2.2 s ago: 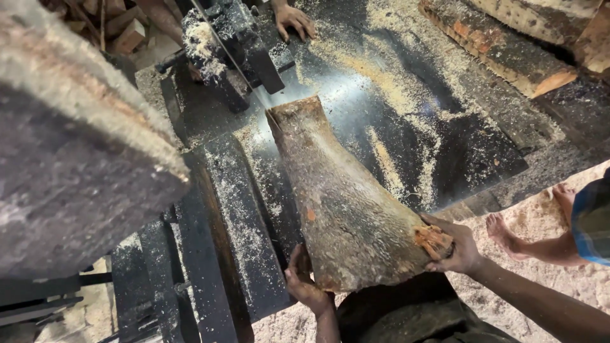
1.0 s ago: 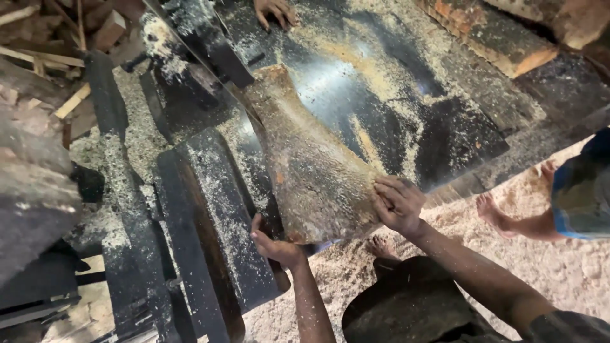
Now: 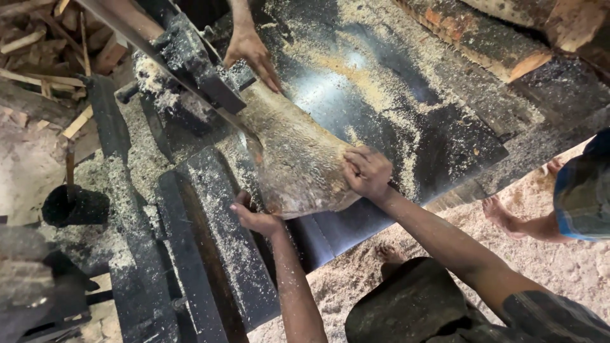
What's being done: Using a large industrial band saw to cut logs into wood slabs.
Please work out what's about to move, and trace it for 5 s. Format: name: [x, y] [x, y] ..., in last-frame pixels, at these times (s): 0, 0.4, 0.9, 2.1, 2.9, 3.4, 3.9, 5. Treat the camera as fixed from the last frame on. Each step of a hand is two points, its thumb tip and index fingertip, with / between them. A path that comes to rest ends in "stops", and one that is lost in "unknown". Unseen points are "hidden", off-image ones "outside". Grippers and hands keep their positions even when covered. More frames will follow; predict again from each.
wide flared log: [294, 152] [291, 138] [288, 116] [298, 79] [356, 154] [364, 202] [347, 289] [333, 252]
dark wooden spacer board: [198, 257] [198, 257] [203, 247] [330, 299] [256, 226] stops
left hand: [233, 207]/[245, 192] [228, 190]/[239, 178] [237, 277]/[197, 292] outside [353, 216]/[333, 206] [336, 248]/[333, 220] unknown
right hand: [347, 159]/[346, 155] [336, 144]/[336, 140] [328, 121]/[328, 118] outside/[345, 313] [383, 183]/[378, 143] [421, 246]/[410, 201] [422, 342]/[406, 284] [384, 256]/[375, 225]

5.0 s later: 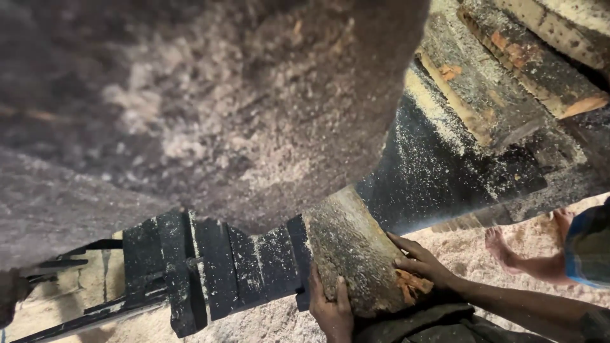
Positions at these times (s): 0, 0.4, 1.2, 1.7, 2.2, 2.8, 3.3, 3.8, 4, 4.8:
wide flared log: [353, 248] [334, 217] [312, 223] [305, 211] [304, 185] [312, 160] [320, 127] [335, 72] [335, 72] hidden
dark wooden spacer board: [300, 257] [300, 257] [300, 257] [300, 257] [300, 257] [300, 257] [314, 190] [312, 196] [326, 218] [336, 251]
left hand: [339, 277]/[312, 263] [327, 259]/[304, 247] [326, 252]/[313, 242] [313, 234]/[310, 227] [298, 206]/[309, 205] [281, 170]/[292, 173] [298, 195]/[275, 188] [320, 270]/[288, 276] [352, 293]/[329, 287] [240, 305]/[239, 288]
right hand: [398, 262]/[390, 233] [394, 282]/[384, 229] [395, 248]/[400, 225] [382, 228]/[392, 210] [369, 198]/[376, 184] [352, 156]/[352, 152] [339, 123]/[339, 130] [342, 140]/[332, 130] [347, 232]/[345, 212] [340, 293]/[326, 255]

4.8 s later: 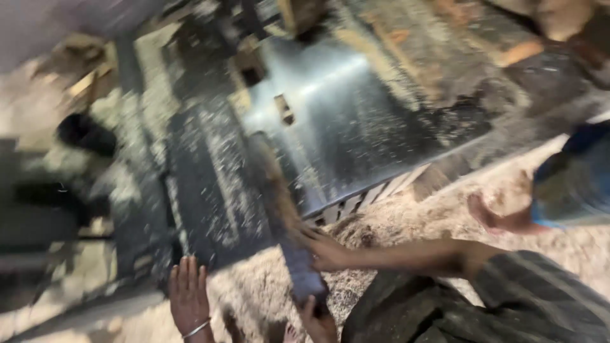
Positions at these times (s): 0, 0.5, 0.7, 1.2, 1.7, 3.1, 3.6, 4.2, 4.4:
dark wooden spacer board: [284, 214] [249, 165] stops
short log with orange patch: [415, 48] [424, 44] [404, 49] [346, 177] [303, 197] [259, 106] [282, 87] stops
long knotted log: hidden hidden hidden hidden hidden [488, 14] [488, 14] [452, 61] [448, 61]
left hand: [212, 289]/[210, 273] [320, 271]/[317, 264] unknown
right hand: [308, 263]/[291, 227] [401, 88]/[423, 55] [390, 92]/[405, 77] [360, 272]/[358, 213] [353, 283]/[335, 227] [295, 146]/[294, 144] [372, 183]/[382, 159] [504, 149]/[529, 127] [508, 132]/[530, 107]

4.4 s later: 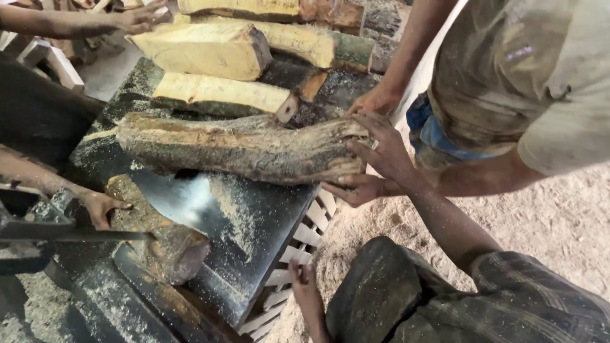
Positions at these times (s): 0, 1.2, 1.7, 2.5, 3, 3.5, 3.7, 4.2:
long knotted log: [248, 148] [263, 164] [290, 189] [297, 232] [318, 250] [332, 326] [332, 325] outside
left hand: [305, 266]/[285, 264] [323, 248]/[338, 229] outside outside outside outside outside outside
right hand: [349, 146]/[354, 118] [375, 227]/[356, 190] [398, 237]/[386, 206] [374, 282]/[369, 238] [393, 278]/[387, 260] outside/[414, 302] outside/[410, 305] outside/[381, 294]

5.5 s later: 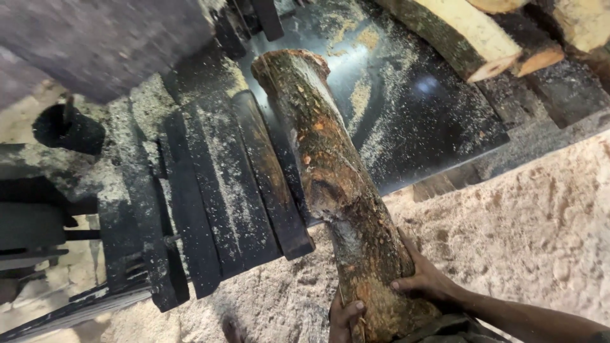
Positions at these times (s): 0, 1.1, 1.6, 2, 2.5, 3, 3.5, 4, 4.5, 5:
long knotted log: [338, 191] [329, 149] [323, 144] [327, 138] [316, 109] [314, 82] [291, 42] [280, 20] outside outside
left hand: [361, 302]/[353, 283] [340, 236]/[319, 224] [350, 247]/[317, 231] [349, 234]/[318, 223] [332, 202]/[305, 192] [313, 182]/[299, 174] [276, 190]/[260, 179] [261, 218]/[237, 209] [257, 224]/[232, 218] [280, 225]/[261, 217]
right hand: [395, 286]/[405, 232] [365, 212]/[380, 171] [375, 240]/[383, 185] [373, 224]/[384, 181] [359, 187]/[368, 150] [336, 148]/[346, 115] [310, 104]/[323, 78] [293, 58]/[306, 43] [376, 126]/[386, 103] [461, 83]/[474, 60]

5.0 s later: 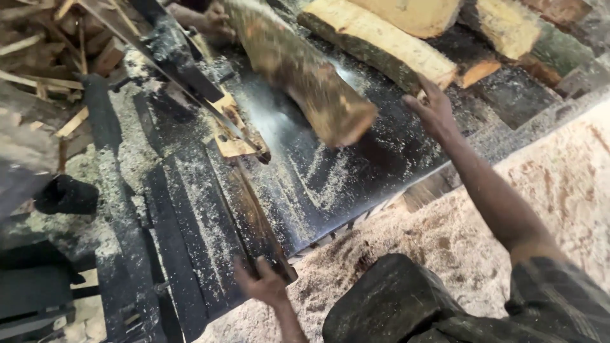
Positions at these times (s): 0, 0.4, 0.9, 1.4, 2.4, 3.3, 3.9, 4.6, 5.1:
long knotted log: [300, 71] [365, 127] [349, 198] [362, 269] [327, 219] [310, 198] [293, 189] [295, 181] [277, 151]
left hand: [262, 256]/[243, 251] [363, 206]/[365, 211] [352, 293]/[359, 281] outside/[141, 331] [155, 315]/[165, 293] [159, 330]/[163, 307] [331, 264]/[306, 240] [334, 267]/[304, 244] [310, 223]/[298, 207]
right hand: [406, 97]/[418, 73] [393, 150]/[405, 119] [384, 277]/[396, 218] outside/[425, 290] [382, 312]/[391, 245] [341, 274]/[355, 214] [325, 247]/[339, 196] [339, 259]/[349, 219] [314, 216]/[326, 182]

